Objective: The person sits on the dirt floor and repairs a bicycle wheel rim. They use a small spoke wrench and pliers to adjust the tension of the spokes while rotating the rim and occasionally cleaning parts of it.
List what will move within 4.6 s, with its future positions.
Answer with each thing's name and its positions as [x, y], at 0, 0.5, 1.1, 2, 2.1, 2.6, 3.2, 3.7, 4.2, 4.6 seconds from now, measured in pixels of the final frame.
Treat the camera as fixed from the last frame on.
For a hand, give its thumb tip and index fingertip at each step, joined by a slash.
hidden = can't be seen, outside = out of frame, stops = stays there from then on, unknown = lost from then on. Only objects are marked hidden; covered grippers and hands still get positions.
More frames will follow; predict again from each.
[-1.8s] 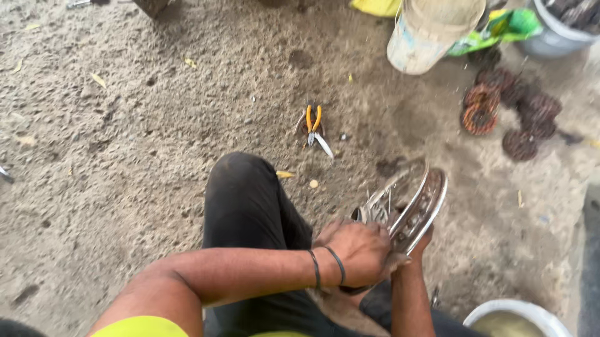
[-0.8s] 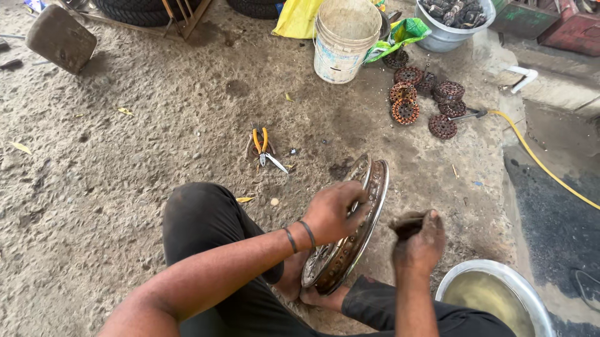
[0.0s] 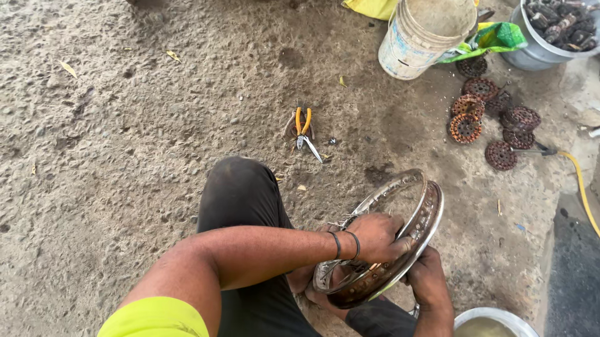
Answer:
rusty metal wheel rim with hub and spokes: [380, 240] [378, 237] [375, 233] [381, 235] [380, 235] [386, 232] [380, 243] [386, 253] [377, 242] [378, 243]
left hand: [408, 242]/[395, 235] [407, 233]/[399, 235] [405, 225]/[398, 225] [397, 243]/[399, 205] [399, 242]/[396, 207] [385, 254]/[368, 248] [352, 208]/[353, 209] [414, 244]/[415, 228] [408, 228]/[398, 227] [413, 241]/[400, 248]
right hand: [403, 254]/[399, 252] [413, 247]/[412, 236] [424, 236]/[417, 230] [400, 216]/[386, 204] [398, 216]/[383, 203] [405, 226]/[389, 217] [438, 241]/[424, 236] [443, 248]/[437, 236] [401, 248]/[395, 240] [427, 250]/[426, 241]

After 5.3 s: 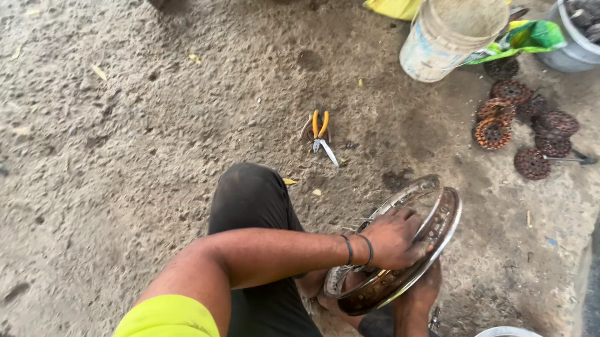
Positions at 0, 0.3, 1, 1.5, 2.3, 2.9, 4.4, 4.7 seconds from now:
left hand: [425, 249]/[419, 225] [437, 264]/[431, 229] [405, 277]/[385, 266] [394, 220]/[401, 217] [422, 259]/[418, 221] [431, 251]/[420, 239] [426, 256]/[408, 252] [432, 253]/[423, 249]
right hand: [431, 253]/[421, 242] [434, 235]/[419, 224] [424, 240]/[409, 228] [446, 248]/[436, 241] [459, 262]/[448, 259] [425, 267]/[421, 262] [425, 260]/[424, 253] [446, 264]/[446, 255]

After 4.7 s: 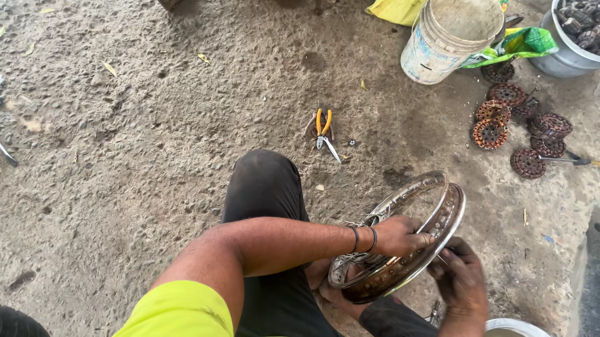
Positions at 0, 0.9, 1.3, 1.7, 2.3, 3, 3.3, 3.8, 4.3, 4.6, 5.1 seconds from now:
left hand: [433, 240]/[424, 238] [425, 241]/[420, 233] [431, 231]/[423, 205] [431, 227]/[395, 225] [406, 237]/[402, 240] [432, 256]/[438, 237] [431, 244]/[420, 233] [423, 242]/[419, 230] [428, 244]/[429, 238] [431, 245]/[419, 236] [432, 243]/[427, 237]
right hand: [446, 253]/[446, 244] [443, 242]/[440, 227] [423, 222]/[410, 216] [424, 224]/[411, 219] [414, 226]/[416, 221] [485, 259]/[469, 248] [433, 253]/[427, 244] [441, 253]/[436, 241] [447, 248]/[447, 245] [455, 254]/[449, 245] [443, 251]/[436, 238]

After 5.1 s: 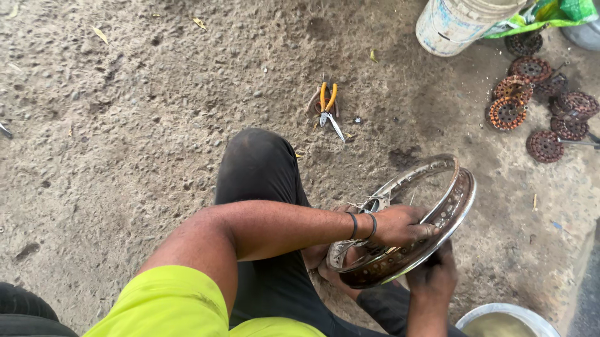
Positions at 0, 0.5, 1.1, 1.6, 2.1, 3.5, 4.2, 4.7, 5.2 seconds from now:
left hand: [436, 231]/[431, 224] [433, 233]/[436, 210] [426, 244]/[407, 226] [400, 206]/[400, 207] [432, 252]/[460, 247] [437, 238]/[432, 229] [433, 242]/[417, 215] [398, 225]/[405, 222] [436, 253]/[455, 242]
right hand: [446, 238]/[440, 224] [431, 233]/[425, 227] [428, 219]/[418, 212] [445, 223]/[434, 217] [464, 253]/[448, 246] [461, 232]/[452, 218] [440, 211]/[424, 197] [441, 219]/[430, 211] [466, 251]/[460, 240]

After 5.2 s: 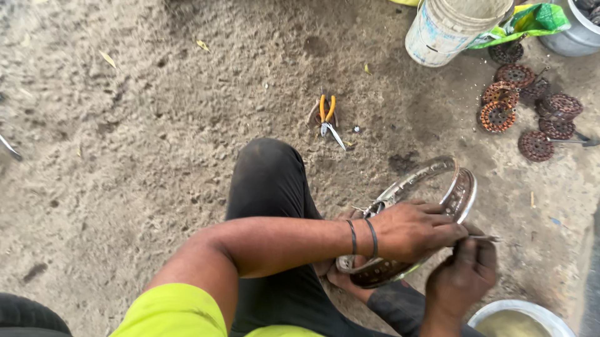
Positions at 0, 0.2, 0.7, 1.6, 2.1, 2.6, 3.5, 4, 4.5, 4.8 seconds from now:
left hand: [444, 246]/[462, 233] [444, 224]/[441, 199] [440, 230]/[431, 224] [438, 236]/[432, 202] [443, 244]/[428, 199] [425, 228]/[432, 217] [457, 255]/[464, 244] [443, 221]/[440, 198] [437, 222]/[431, 217] [438, 219]/[432, 225]
right hand: [473, 241]/[466, 231] [487, 245]/[487, 230] [445, 237]/[443, 223] [449, 221]/[435, 211] [446, 212]/[431, 197] [441, 219]/[435, 213] [492, 249]/[469, 238] [440, 235]/[432, 231] [443, 237]/[442, 226] [444, 246]/[444, 240]

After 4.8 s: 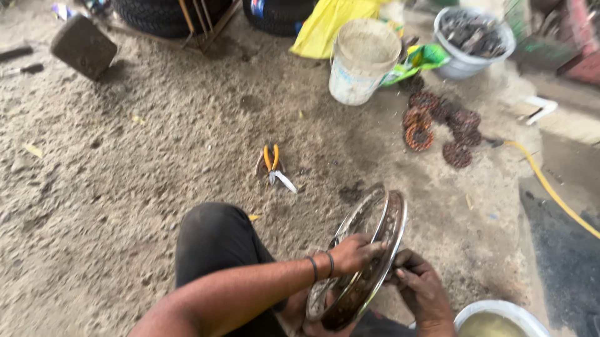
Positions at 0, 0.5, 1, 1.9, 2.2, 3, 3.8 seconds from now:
left hand: [386, 244]/[384, 250] [385, 234]/[383, 238] [394, 242]/[385, 248] [395, 246]/[387, 251] [393, 247]/[384, 250] [385, 245]/[387, 240] [381, 237]/[380, 237]
right hand: [398, 269]/[397, 263] [393, 271]/[393, 265] [409, 259]/[398, 248] [397, 260]/[391, 250] [402, 264]/[392, 252] [389, 269]/[382, 249] [404, 275]/[403, 263]

